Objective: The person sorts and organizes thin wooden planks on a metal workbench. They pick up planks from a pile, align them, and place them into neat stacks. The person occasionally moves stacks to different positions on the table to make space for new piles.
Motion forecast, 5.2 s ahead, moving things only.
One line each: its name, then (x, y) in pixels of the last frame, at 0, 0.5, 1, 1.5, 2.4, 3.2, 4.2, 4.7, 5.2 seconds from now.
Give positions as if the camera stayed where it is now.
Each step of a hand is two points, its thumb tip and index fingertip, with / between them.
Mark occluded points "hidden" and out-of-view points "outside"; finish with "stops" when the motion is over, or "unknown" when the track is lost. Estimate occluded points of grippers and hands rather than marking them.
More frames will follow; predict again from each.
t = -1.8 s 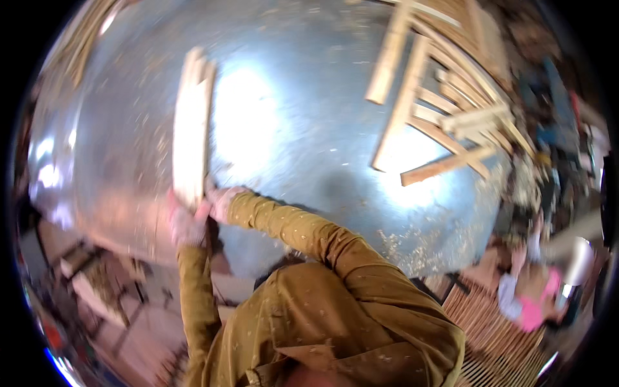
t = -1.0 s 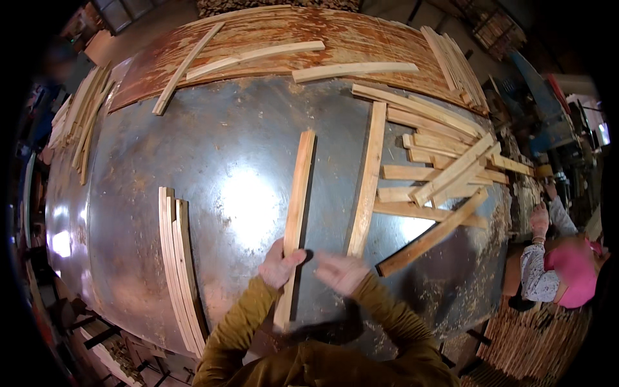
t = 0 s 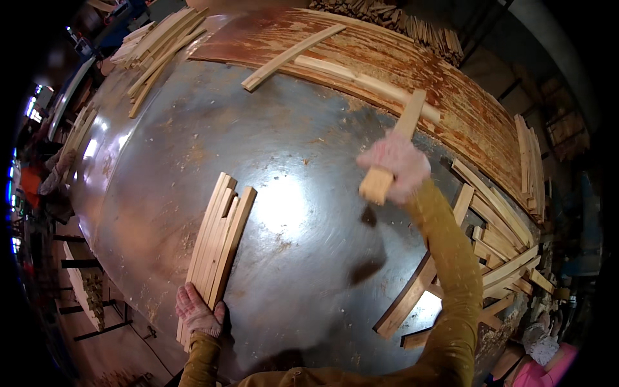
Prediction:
bundle of pale curved planks: (211, 253) (211, 253) (211, 253) (211, 253) (211, 253) (221, 274) (222, 275) (220, 275) (241, 273)
curved pale plank: (399, 140) (411, 374) (409, 373) (399, 366) (373, 277) (373, 277) (251, 280) (260, 272) hidden
pale knotted plank: (368, 85) (368, 85) (360, 157) (340, 230) (319, 294) (226, 285) hidden hidden hidden
left hand: (217, 306)/(185, 283) (314, 219)/(294, 176) (342, 176)/(341, 178) (296, 266)/(334, 271) (296, 357)/(296, 331) (218, 336)/(186, 305) (228, 341)/(191, 316) (221, 334)/(191, 315) (159, 327)/(155, 318)
right hand: (372, 179)/(370, 166) outside outside outside/(448, 384) (318, 317)/(306, 308) (301, 309)/(333, 293) (228, 198)/(228, 174) (216, 178)/(238, 151) (254, 175)/(267, 154)

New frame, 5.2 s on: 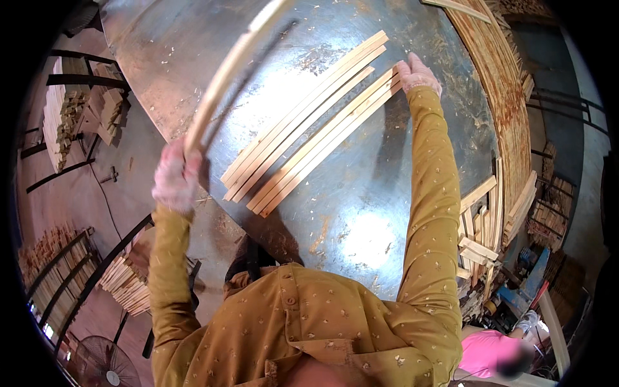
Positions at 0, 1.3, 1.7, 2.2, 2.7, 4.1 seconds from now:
bundle of pale curved planks: (309, 126) (288, 126) (288, 126) (329, 96) (393, 142) (474, 214)
long tan plank: (478, 193) (478, 193) (478, 193) (478, 193) (499, 246) hidden
loose pile of wooden planks: (479, 242) (479, 242) (479, 242) (479, 242) (479, 242) (468, 258)
thin curved pale plank: (227, 75) (243, 61) (236, 55) (223, 69) stops
yellowish curved plank: hidden (330, 36) (256, 54) (252, 74) stops
left hand: (200, 152)/(195, 138) (193, 132)/(186, 117) (198, 134)/(195, 113) (274, 144)/(255, 105) (339, 186)/(320, 130) (455, 234)/(468, 213)
right hand: (404, 60)/(415, 54) (384, 91)/(367, 67) (237, 78)/(231, 70) (310, 146)/(341, 138) (428, 210)/(447, 223) (450, 257)/(453, 271)

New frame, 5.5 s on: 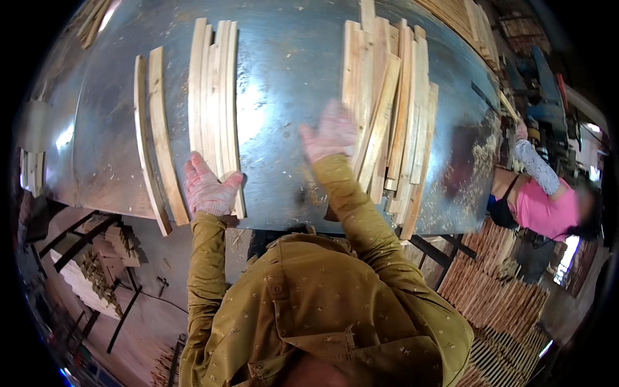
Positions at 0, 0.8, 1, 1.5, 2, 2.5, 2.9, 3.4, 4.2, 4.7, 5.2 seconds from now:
bundle of pale curved planks: (214, 111) (213, 102) (215, 108) (190, 96) (217, 100) (209, 117) stops
thin curved pale plank: (144, 145) (144, 145) (144, 145) (144, 145) (144, 145) (144, 145) (144, 145) (144, 145) (144, 145) (143, 127) (151, 122)
yellowish curved plank: (161, 135) (161, 135) (161, 135) (161, 135) (161, 135) (161, 135) (161, 135) (161, 135) (161, 135) (163, 127) (162, 118)
pinkish wooden plank: hidden hidden hidden (221, 85) (256, 145) (339, 149) (420, 286) (406, 233) hidden hidden hidden
golden curved plank: hidden hidden hidden hidden hidden hidden hidden hidden (290, 124) (307, 114) (294, 96)
left hand: (237, 176)/(191, 155) (246, 178)/(200, 168) (249, 175)/(207, 165) (235, 186)/(216, 173) (246, 169)/(199, 147) (265, 153)/(232, 120) (362, 136)/(335, 105) (316, 103)/(310, 75) (331, 133)/(311, 127) (174, 174)/(137, 170) (172, 177)/(150, 163)
right hand: (300, 129)/(331, 99) (247, 64)/(240, 41) (213, 51)/(215, 32) (201, 114)/(205, 82) (245, 139)/(260, 129) (300, 211)/(308, 189) (414, 275)/(413, 275) (404, 232)/(398, 234) (414, 243)/(426, 217) (310, 167)/(322, 144) (268, 163)/(297, 133)

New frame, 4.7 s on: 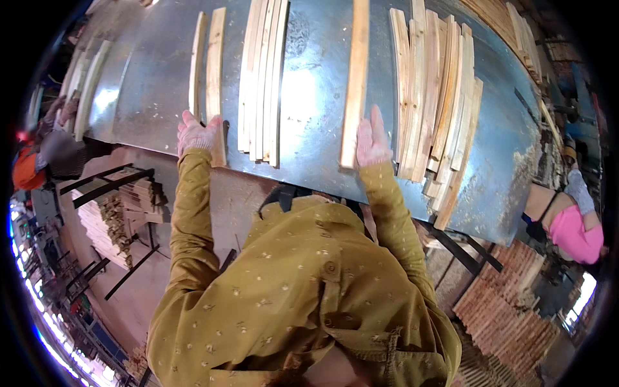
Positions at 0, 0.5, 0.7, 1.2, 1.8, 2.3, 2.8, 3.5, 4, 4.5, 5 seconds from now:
bundle of pale curved planks: (261, 77) (261, 77) (261, 77) (261, 77) (261, 77) (261, 77) (261, 77) (261, 77) (259, 65) stops
loose pile of wooden planks: (435, 102) (435, 102) (435, 102) (435, 102) (439, 94) (444, 103) (463, 95) stops
yellowish curved plank: (215, 77) (214, 70) (212, 62) (194, 73) (193, 80) stops
golden curved plank: (356, 82) (345, 65) (350, 62) (356, 12) outside outside outside outside outside outside hidden
pale knotted plank: hidden hidden hidden hidden hidden (402, 90) (353, 91) (297, 53) hidden hidden hidden
flat tan plank: hidden hidden hidden hidden hidden hidden (423, 46) (423, 46) (423, 46) (399, 52) (393, 72)
left hand: (218, 119)/(182, 112) (216, 124)/(196, 109) (215, 124)/(195, 113) (190, 135)/(169, 122) (337, 131)/(319, 94) (402, 130)/(385, 88) (356, 103)/(352, 94) (290, 106)/(271, 85) (240, 107)/(216, 112) (350, 88)/(353, 96) (359, 145)/(363, 132)
right hand: (354, 127)/(369, 110) (313, 121)/(345, 97) (326, 124)/(356, 101) (329, 73)/(350, 55) (435, 146)/(466, 154) (472, 149)/(491, 148) (383, 137)/(400, 116) (424, 136)/(439, 123) (302, 139)/(292, 122) (397, 81)/(390, 83) (421, 126)/(449, 112)

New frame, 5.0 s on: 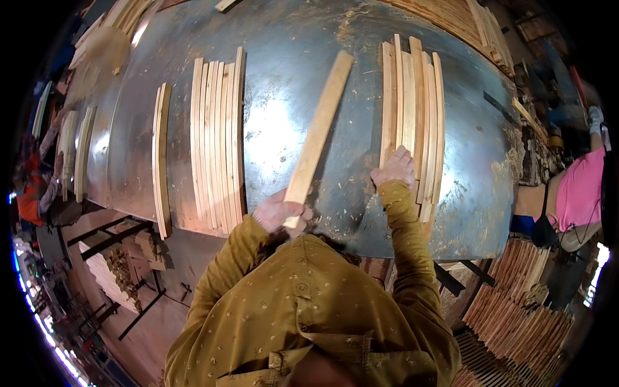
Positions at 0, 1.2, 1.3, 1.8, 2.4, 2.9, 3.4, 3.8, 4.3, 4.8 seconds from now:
loose pile of wooden planks: (413, 121) (413, 121) (413, 121) (413, 121) (413, 121) (413, 121) (413, 121) (413, 121) (413, 121) (426, 139)
flat tan plank: (318, 135) outside stops
tan curved plank: hidden (397, 117) (374, 113) (346, 117) (345, 134) (353, 122) hidden hidden hidden hidden
tan curved plank: hidden hidden hidden (377, 135) (376, 134) (360, 122) (269, 143) (240, 146) hidden hidden
pale knotted plank: hidden hidden hidden hidden hidden hidden hidden (411, 123) (374, 144) (293, 129)
left hand: (301, 210)/(309, 193) (220, 58)/(222, 51) (287, 110)/(293, 102) (336, 172)/(334, 165) (328, 181)/(331, 184) (344, 189)/(343, 178) (176, 179)/(182, 175) (213, 163)/(198, 151) (364, 190)/(364, 188) (298, 179)/(296, 178)
right hand: (374, 167)/(403, 145) (375, 179)/(383, 171) (361, 167)/(366, 157) (378, 183)/(368, 172) (369, 182)/(376, 169) (343, 183)/(372, 163) (264, 202)/(282, 180) (390, 192)/(417, 181) (414, 187)/(446, 177) (438, 186)/(443, 166)

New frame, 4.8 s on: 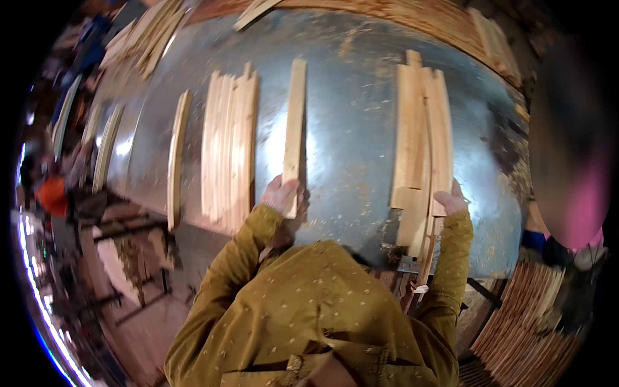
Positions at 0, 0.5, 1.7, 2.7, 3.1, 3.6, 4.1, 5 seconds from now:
loose pile of wooden planks: (424, 145) (398, 135) (396, 149) (411, 150) stops
thin curved pale plank: (175, 160) (175, 160) (170, 145) (168, 178) hidden hidden hidden hidden
pale knotted plank: (294, 135) (274, 140) (184, 157) hidden hidden hidden hidden hidden
yellowish wooden plank: hidden hidden hidden hidden (403, 137) (450, 257) (466, 297) (444, 291)
left hand: (297, 181)/(296, 181) (277, 175)/(287, 178) (177, 194)/(165, 184) (347, 212)/(348, 198) (323, 165)/(321, 140) (418, 251)/(424, 209) (464, 303)/(461, 288) (440, 271)/(438, 258)
right hand: (438, 194)/(446, 175) (376, 175)/(401, 162) (385, 193)/(408, 182) (342, 183)/(370, 167) (413, 199)/(424, 187) (472, 290)/(488, 281) (411, 297)/(428, 293) (425, 287)/(425, 296)

